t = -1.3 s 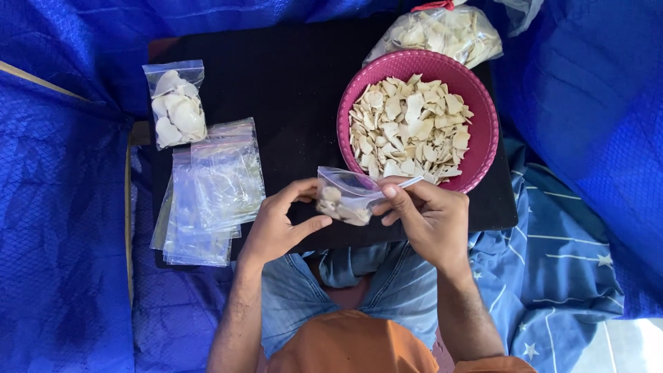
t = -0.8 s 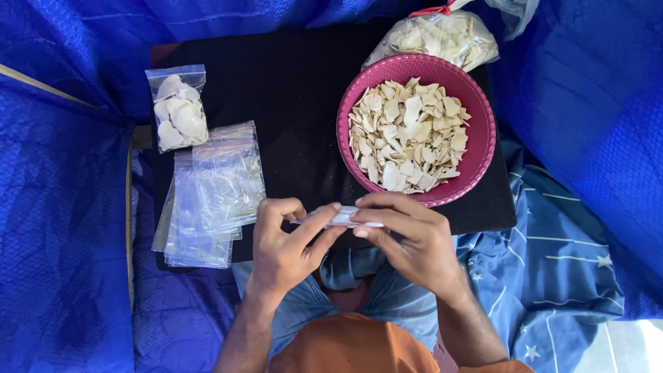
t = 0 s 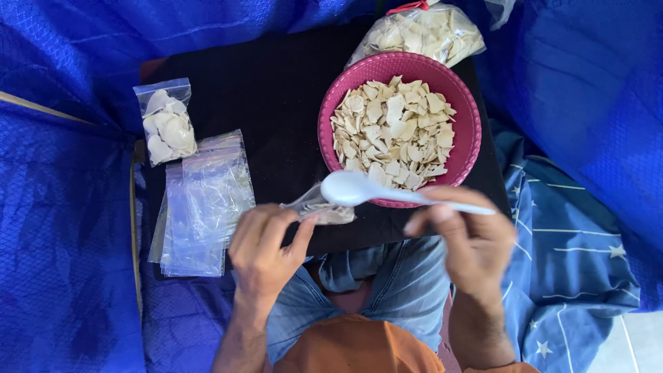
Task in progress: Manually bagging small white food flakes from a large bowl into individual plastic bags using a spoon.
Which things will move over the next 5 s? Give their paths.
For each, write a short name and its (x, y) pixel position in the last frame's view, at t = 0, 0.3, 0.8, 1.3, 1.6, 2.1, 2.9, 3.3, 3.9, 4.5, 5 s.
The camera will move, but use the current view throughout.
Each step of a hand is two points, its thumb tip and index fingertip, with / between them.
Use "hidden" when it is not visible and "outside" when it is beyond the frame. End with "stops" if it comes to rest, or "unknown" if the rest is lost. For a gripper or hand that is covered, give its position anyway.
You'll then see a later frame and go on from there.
small clear zip bag partly filled with flakes: (321, 208) (312, 215) (319, 198) (309, 180) (306, 175) (310, 179) (317, 186) (325, 191) (333, 190) (330, 190) (291, 172)
white plastic spoon: (392, 195) (453, 143) (421, 161) (428, 173) (384, 174) (385, 175) (385, 201) (363, 200) (350, 200) (356, 197) (388, 188)
left hand: (314, 207)/(297, 215) (330, 226)/(287, 209) (350, 208)/(321, 202) (329, 189)/(318, 183) (340, 186)/(320, 167) (341, 199)/(302, 158) (352, 208)/(301, 150) (351, 205)/(313, 163) (347, 208)/(342, 192) (332, 223)/(316, 151) (300, 197)/(296, 170)
right hand: (439, 206)/(424, 192) (474, 158)/(476, 148) (434, 183)/(431, 169) (455, 191)/(448, 181) (398, 201)/(394, 182) (405, 196)/(401, 180) (423, 235)/(419, 213) (386, 228)/(382, 206) (369, 222)/(362, 204) (381, 224)/(374, 203) (392, 216)/(391, 205)

